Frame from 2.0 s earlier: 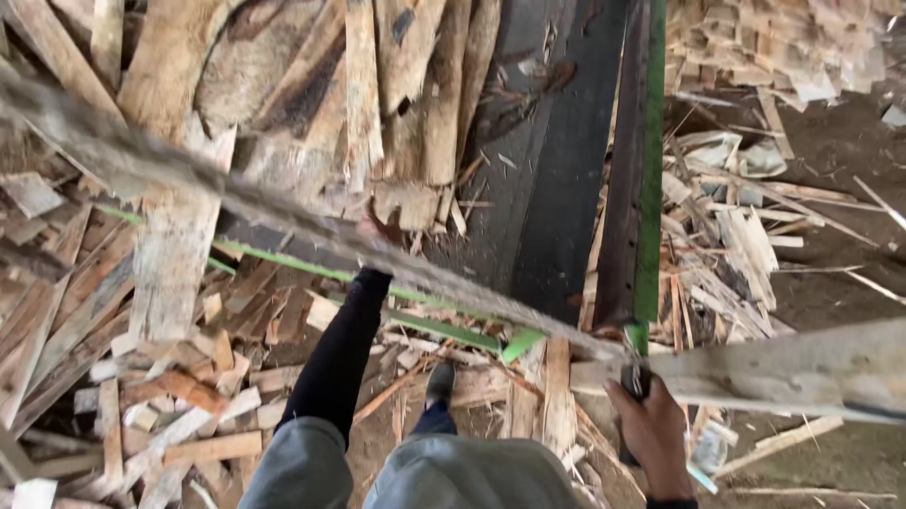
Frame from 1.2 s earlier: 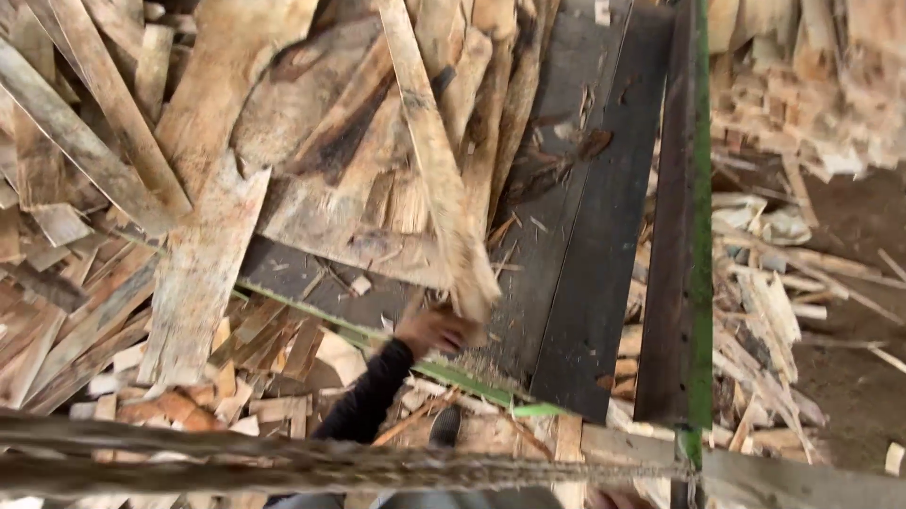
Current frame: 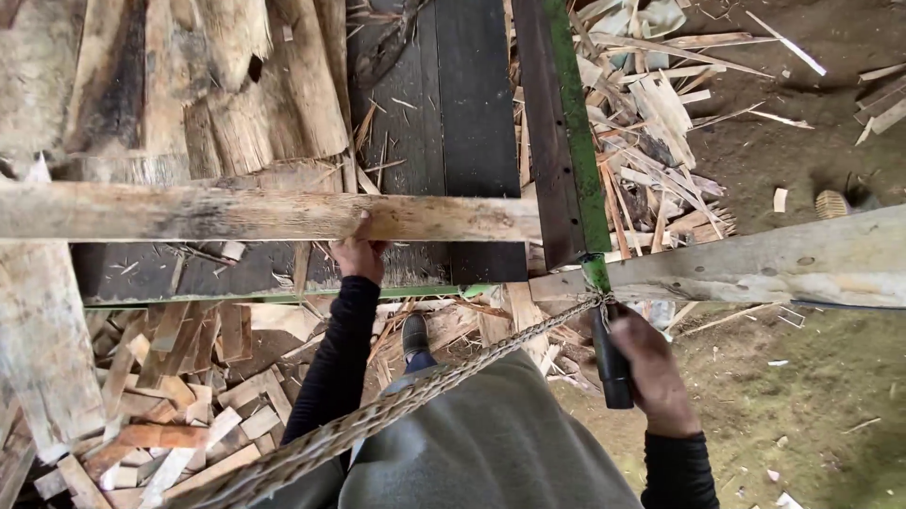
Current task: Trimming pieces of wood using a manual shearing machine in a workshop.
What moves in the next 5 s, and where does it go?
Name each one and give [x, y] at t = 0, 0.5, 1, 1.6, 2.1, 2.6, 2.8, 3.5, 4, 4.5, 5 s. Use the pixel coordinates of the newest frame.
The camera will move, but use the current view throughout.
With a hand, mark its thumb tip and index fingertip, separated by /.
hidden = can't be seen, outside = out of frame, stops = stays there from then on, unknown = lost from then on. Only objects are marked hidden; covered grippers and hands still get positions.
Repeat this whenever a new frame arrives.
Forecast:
long narrow wood veneer strip: [248, 215] [270, 216] [225, 198] [487, 134] [453, 126] [403, 133] [398, 133] [319, 174] [318, 174] [256, 215] [267, 225]
green shear blade lever with black handle: [566, 141] [580, 126] [560, 118] [563, 96] [557, 117] [540, 110] [531, 91] [534, 83] [540, 78] [539, 116] [576, 103]
left hand: [366, 217]/[367, 215] [375, 208]/[383, 211] [363, 218]/[363, 217] [472, 316]/[476, 304] [421, 293]/[432, 281] [413, 214]/[373, 188] [393, 219]/[370, 187] [362, 146]/[377, 149] [344, 158]/[344, 156] [162, 221]/[157, 212] [183, 231]/[180, 227]
right hand: [620, 317]/[600, 309] [606, 335]/[619, 323] [576, 339]/[589, 339] [581, 333]/[597, 331] [584, 336]/[597, 330] [577, 332]/[598, 327] [575, 329]/[595, 324] [589, 328]/[600, 326] [583, 329]/[599, 329] [569, 331]/[588, 316] [609, 331]/[632, 318]

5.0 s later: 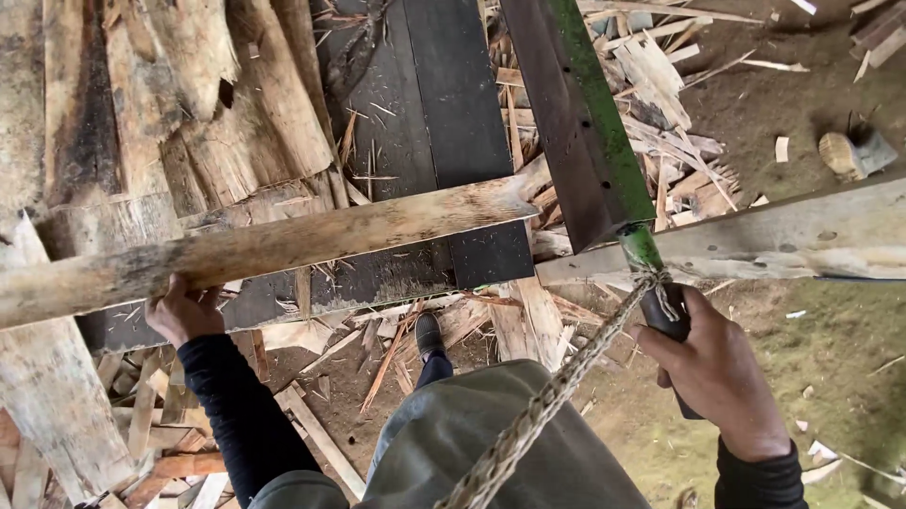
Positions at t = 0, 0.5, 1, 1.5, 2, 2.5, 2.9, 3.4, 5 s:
long narrow wood veneer strip: [262, 247] [243, 238] [280, 244] [323, 246] [39, 267] outside stops
green shear blade lever with black handle: [578, 120] [550, 143] [467, 152] [467, 152] [467, 152] [467, 152] [467, 152] [636, 167] [495, 1]
left hand: [177, 269]/[174, 265] [227, 252]/[231, 255] [276, 283]/[275, 277] [402, 318]/[384, 305] [132, 423]/[124, 391] [349, 368]/[351, 354] [420, 310]/[421, 291] [656, 386]/[655, 352] [475, 307]/[469, 278]
right hand: [625, 327]/[646, 310] [572, 329]/[589, 324] [587, 291]/[579, 292] [531, 315]/[529, 307] [249, 339]/[233, 273] [425, 334]/[419, 325] [524, 346]/[519, 340] [548, 375]/[544, 369] unknown

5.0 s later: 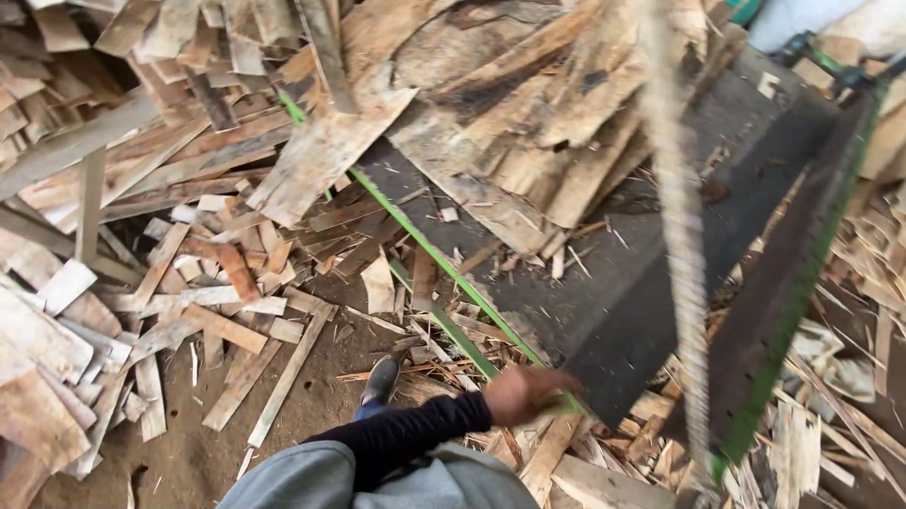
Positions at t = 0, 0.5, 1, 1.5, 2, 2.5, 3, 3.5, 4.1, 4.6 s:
wide notched wood veneer sheet: [361, 85] [365, 91] [427, 103] [468, 143] [491, 194] [511, 191] [646, 165] [649, 254] [667, 221] [642, 252]
green shear blade lever with black handle: [793, 283] [793, 283] [793, 283] [793, 283] [793, 283] [793, 283] [793, 283] [793, 283] [793, 283] [732, 298]
left hand: [549, 403]/[570, 381] [284, 244]/[290, 242] [408, 258]/[419, 259] [455, 205]/[463, 215] [445, 211]/[428, 198] [500, 186]/[500, 180] [765, 188]/[756, 167] [461, 344]/[477, 322] [483, 332]/[503, 341] [467, 304]/[490, 312]

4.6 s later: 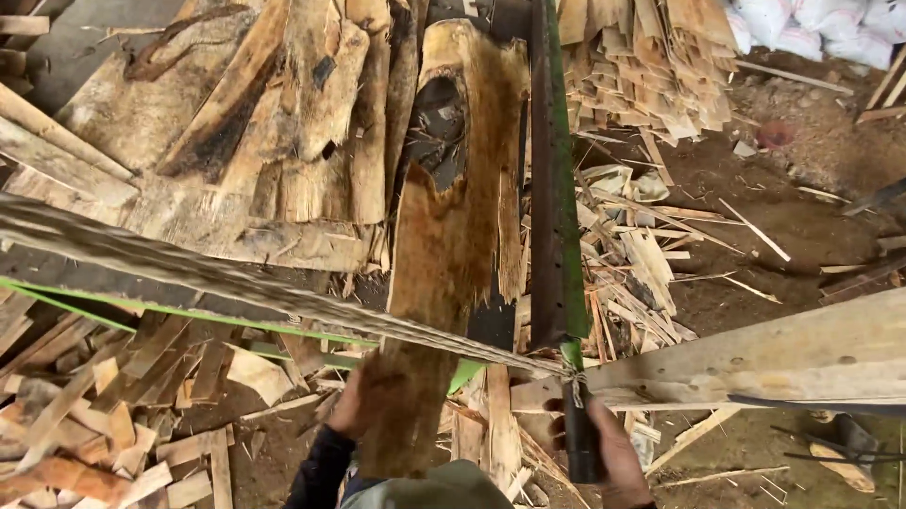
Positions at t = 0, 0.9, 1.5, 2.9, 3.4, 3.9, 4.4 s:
wide notched wood veneer sheet: [460, 233] [450, 234] [444, 238] [446, 260] [454, 256] [451, 269] [438, 260]
green shear blade lever with black handle: [555, 198] [550, 199] [553, 207] [551, 209] [553, 216] [532, 248] [574, 228]
left hand: [362, 366]/[388, 353] [395, 383]/[381, 355] [363, 355]/[386, 333] [361, 413]/[376, 402] [378, 380]/[379, 361] [376, 393]/[381, 366] [320, 404]/[331, 383]
right hand: [617, 394]/[564, 384] [577, 401]/[589, 396] [574, 409]/[587, 408] [554, 397]/[566, 401] [550, 409]/[571, 408] [512, 436]/[528, 430] [573, 405]/[589, 416]

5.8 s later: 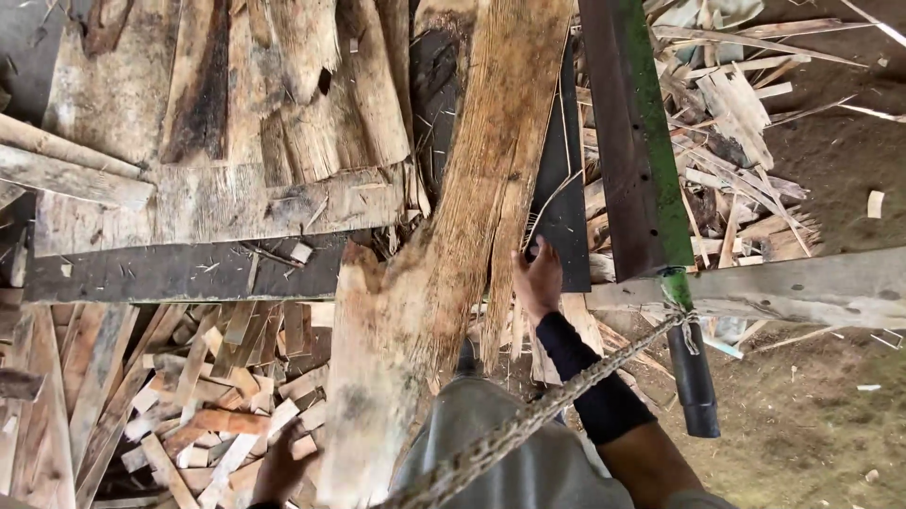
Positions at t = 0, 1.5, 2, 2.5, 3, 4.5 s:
wide notched wood veneer sheet: [453, 254] [472, 222] [463, 222] [493, 198] [495, 173] [518, 201]
green shear blade lever with black handle: [630, 141] [630, 141] [631, 99] [623, 103] [610, 96] [624, 97]
left hand: [317, 434]/[297, 407] [527, 229]/[513, 192] [350, 373]/[337, 365] [418, 301]/[426, 292] [441, 244]/[425, 258] [464, 271]/[452, 280]
right hand: [514, 244]/[541, 229] [650, 322]/[651, 299] [659, 359]/[667, 349] [660, 366]/[669, 347] [646, 361]/[662, 349] [653, 353]/[664, 349]

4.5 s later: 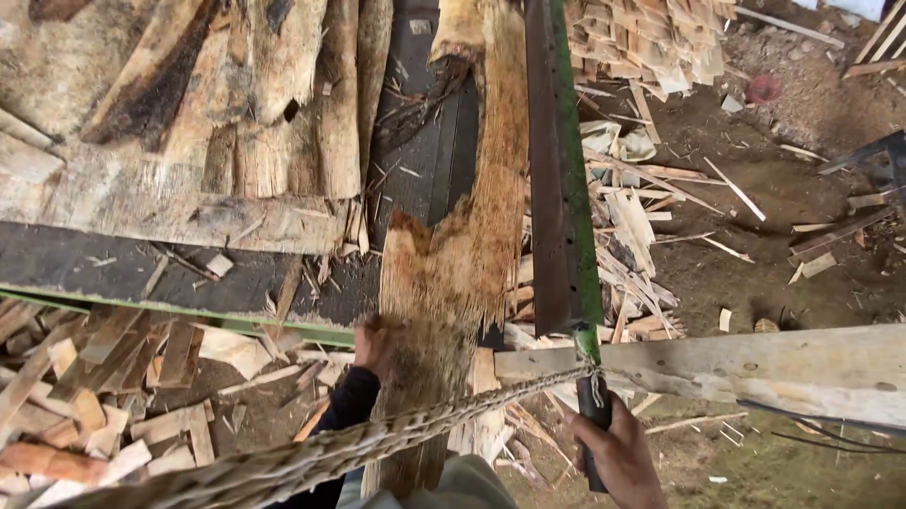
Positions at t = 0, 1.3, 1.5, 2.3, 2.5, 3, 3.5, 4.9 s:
wide notched wood veneer sheet: [467, 262] [481, 246] [468, 242] [461, 253] [457, 248] [449, 222] [462, 231] [474, 269]
green shear blade lever with black handle: [561, 184] [547, 192] [536, 186] [551, 185] [551, 185] [559, 179] [566, 178] [546, 180]
left hand: [407, 319]/[394, 327] [416, 311]/[410, 314] [417, 320]/[405, 303] [473, 340]/[443, 298] [475, 351]/[461, 302] [443, 309]/[437, 270] [419, 315]/[415, 291] [442, 288]/[434, 256]
right hand: [570, 407]/[580, 406] [522, 407]/[536, 398] [524, 412]/[538, 402] [548, 409]/[560, 402] [549, 407]/[561, 399] [557, 407]/[566, 400] [561, 403]/[572, 396] [553, 404]/[564, 400]

